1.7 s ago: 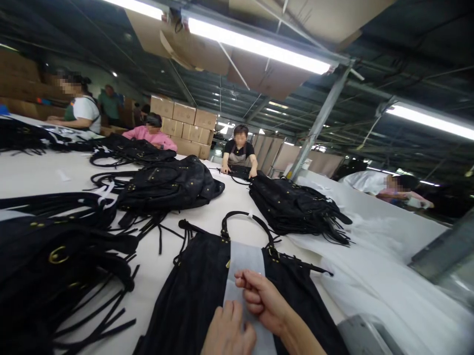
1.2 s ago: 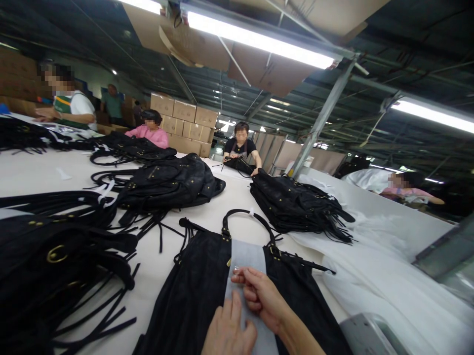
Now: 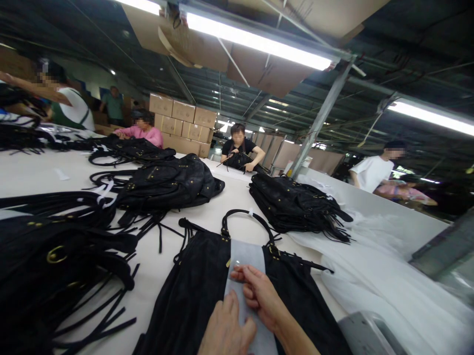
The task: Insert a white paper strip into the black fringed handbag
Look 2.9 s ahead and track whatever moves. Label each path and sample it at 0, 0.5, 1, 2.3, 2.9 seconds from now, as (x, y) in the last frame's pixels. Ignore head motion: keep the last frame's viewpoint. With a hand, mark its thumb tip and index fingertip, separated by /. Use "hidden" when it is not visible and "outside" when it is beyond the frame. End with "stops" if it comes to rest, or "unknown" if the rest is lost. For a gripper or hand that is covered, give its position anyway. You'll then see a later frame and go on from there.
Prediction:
left hand: outside/(248, 324) (249, 346)/(248, 325) (245, 343)/(247, 325) outside/(247, 321) outside/(245, 325)
right hand: (243, 265)/(237, 270) (240, 269)/(235, 275) (241, 269)/(235, 275) (236, 268)/(238, 267) (233, 261)/(242, 260)

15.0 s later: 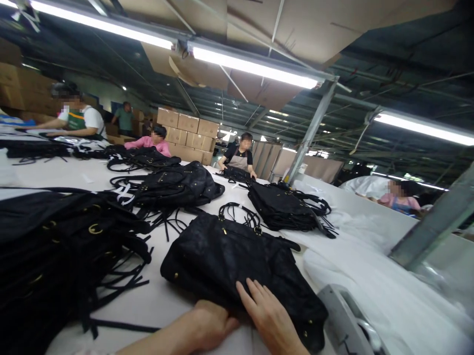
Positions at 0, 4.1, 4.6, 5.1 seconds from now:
black fringed handbag: (241, 271) (221, 227) stops
left hand: (236, 322)/(231, 318) (235, 231)/(235, 222) (231, 232)/(233, 225) (235, 232)/(233, 225)
right hand: (252, 299)/(238, 284) (251, 224)/(251, 222) unknown

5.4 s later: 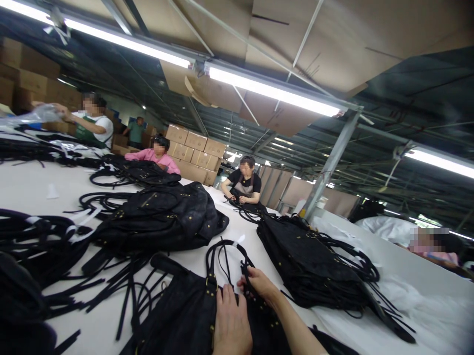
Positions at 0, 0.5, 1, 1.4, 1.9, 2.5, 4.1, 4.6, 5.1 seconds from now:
left hand: (246, 317)/(241, 293) (245, 319)/(242, 298) (244, 315)/(243, 298) (246, 316)/(243, 299) (235, 309)/(239, 286) (240, 328)/(237, 329) unknown
right hand: (243, 279)/(241, 281) (235, 279)/(237, 279) (273, 291)/(274, 285) (245, 275)/(246, 278) (254, 249)/(255, 254) outside unknown

